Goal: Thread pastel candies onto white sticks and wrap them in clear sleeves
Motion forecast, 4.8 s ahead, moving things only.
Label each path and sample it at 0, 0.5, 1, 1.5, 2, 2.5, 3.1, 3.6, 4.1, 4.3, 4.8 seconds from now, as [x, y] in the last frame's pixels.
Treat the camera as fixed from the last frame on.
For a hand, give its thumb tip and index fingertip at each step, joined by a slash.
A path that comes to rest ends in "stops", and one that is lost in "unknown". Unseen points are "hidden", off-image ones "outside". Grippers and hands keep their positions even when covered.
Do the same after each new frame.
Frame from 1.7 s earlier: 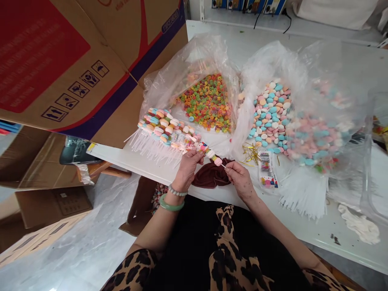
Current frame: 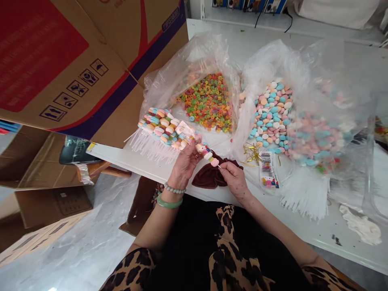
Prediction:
clear sleeve with printed label: [190, 136] [187, 149] [185, 141] [193, 141] [191, 145] [194, 143] [191, 143] [193, 143] [193, 141] [193, 144] [191, 145]
left hand: [197, 142]/[200, 140] [198, 146]/[197, 146] [201, 148]/[201, 153] [206, 152]/[205, 153] [194, 142]/[200, 144] [193, 144]/[199, 143] [202, 149]/[201, 147] [204, 152]/[206, 151] [200, 150]/[208, 150] [193, 144]/[197, 141] [193, 145]/[197, 144]
right hand: [221, 168]/[220, 173] [225, 167]/[224, 171] [223, 168]/[220, 171] [218, 172]/[219, 171] [220, 165]/[220, 168] [214, 170]/[212, 172] [217, 166]/[215, 170] [212, 168]/[213, 168] [215, 166]/[215, 168] [212, 168]/[211, 170] [214, 167]/[215, 168]

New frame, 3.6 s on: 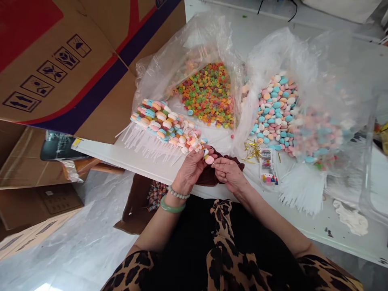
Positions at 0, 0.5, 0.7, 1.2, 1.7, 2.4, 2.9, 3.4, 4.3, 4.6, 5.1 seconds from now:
clear sleeve with printed label: [193, 140] [193, 137] [192, 140] [191, 141] [192, 139] [187, 144] [188, 137] [187, 132] [185, 140] [191, 135] [193, 134]
left hand: [205, 150]/[207, 148] [201, 148]/[208, 147] [193, 141]/[197, 137] [193, 142]/[198, 140] [194, 146]/[202, 147] [190, 144]/[190, 147] [189, 142]/[194, 144] [196, 144]/[200, 145] [200, 150]/[197, 156] [191, 143]/[192, 148] [202, 151]/[200, 150]
right hand: [213, 166]/[213, 166] [216, 164]/[216, 166] [213, 167]/[212, 168] [215, 166]/[216, 166] [215, 161]/[214, 165] [210, 163]/[209, 168] [210, 155]/[209, 159] [210, 160]/[209, 165] [213, 160]/[212, 166] stops

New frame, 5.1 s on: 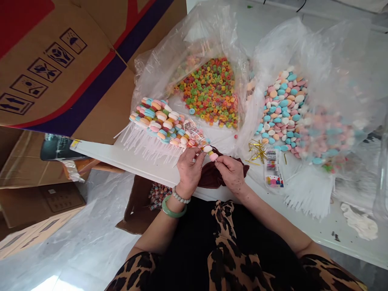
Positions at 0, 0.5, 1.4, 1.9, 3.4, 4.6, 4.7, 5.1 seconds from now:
clear sleeve with printed label: [195, 135] [191, 136] [193, 140] [193, 139] [191, 139] [196, 144] [197, 144] [200, 142]
left hand: [205, 153]/[203, 152] [199, 153]/[202, 155] [202, 157]/[203, 162] [202, 156]/[202, 161] [205, 149]/[204, 144] [205, 161]/[208, 167] [206, 163]/[210, 169] [211, 163]/[210, 168]
right hand: [217, 162]/[215, 166] [215, 163]/[215, 167] [214, 165]/[204, 154] [210, 160]/[209, 147] [215, 166]/[217, 168] [221, 168]/[223, 169] [221, 167]/[223, 167] [220, 164]/[219, 167]

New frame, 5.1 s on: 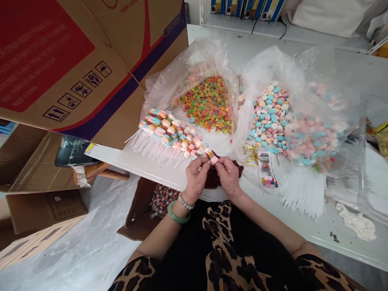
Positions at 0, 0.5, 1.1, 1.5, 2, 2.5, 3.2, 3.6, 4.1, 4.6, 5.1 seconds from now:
pastel candy skewer on a white stick: [209, 154] [204, 158] [205, 153] [206, 153] [204, 150] [202, 149] [202, 149] [200, 152] [196, 153] [199, 151] [202, 150]
clear sleeve with printed label: [198, 144] [196, 144] [195, 145] [196, 143] [193, 144] [192, 143] [192, 138] [190, 142] [184, 141] [191, 141] [194, 142]
left hand: [207, 161]/[207, 167] [197, 146]/[206, 146] [203, 150]/[208, 148] [205, 151]/[211, 149] [206, 150]/[211, 148] [207, 150]/[209, 150] [203, 158]/[206, 157] [203, 159]/[204, 160] [194, 150]/[199, 149] [200, 153]/[205, 152] [204, 160]/[203, 157]

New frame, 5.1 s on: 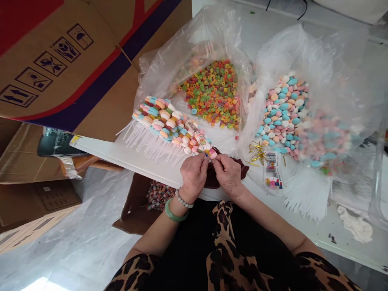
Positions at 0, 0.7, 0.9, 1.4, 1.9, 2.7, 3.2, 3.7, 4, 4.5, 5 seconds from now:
pastel candy skewer on a white stick: [207, 148] [204, 149] [205, 148] [199, 152] [204, 157] [212, 157] [211, 156] [210, 157] [209, 157] [213, 159] [213, 159]
clear sleeve with printed label: [198, 138] [197, 143] [198, 143] [190, 142] [196, 147] [205, 148] [204, 148] stops
left hand: [209, 160]/[207, 156] [207, 162]/[208, 167] [210, 161]/[209, 166] [191, 141]/[195, 139] [208, 152]/[204, 145] [215, 157]/[213, 159] [213, 163]/[213, 163] [213, 164]/[215, 161] [210, 163]/[212, 161] [215, 166]/[216, 170] [219, 168]/[218, 174]
right hand: [214, 159]/[213, 164] [210, 159]/[215, 166] [211, 156]/[215, 163] [210, 160]/[212, 165] [213, 167]/[214, 172] [224, 174]/[222, 177] [228, 178]/[226, 178] [224, 176]/[222, 176] [224, 175]/[223, 175] [223, 167]/[220, 173] [220, 171]/[223, 171]

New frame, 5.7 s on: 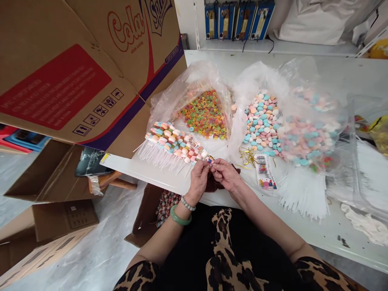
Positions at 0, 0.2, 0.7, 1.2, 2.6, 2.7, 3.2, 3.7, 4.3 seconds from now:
clear sleeve with printed label: [198, 151] [196, 152] [204, 155] [210, 155] [199, 154] [199, 154] [197, 156] [199, 151] [194, 155]
left hand: [208, 166]/[210, 169] [211, 168]/[212, 171] [214, 170]/[214, 174] [205, 166]/[208, 168] [209, 169]/[208, 170] [207, 169]/[208, 165] [207, 163]/[207, 166] [207, 162]/[209, 159] [204, 158]/[207, 159]
right hand: [212, 166]/[214, 165] [212, 167]/[215, 166] [210, 162]/[212, 164] [208, 171]/[210, 172] [208, 167]/[209, 172] [209, 169]/[208, 172] [208, 171]/[208, 175] [207, 161]/[208, 164] [203, 170]/[206, 170]

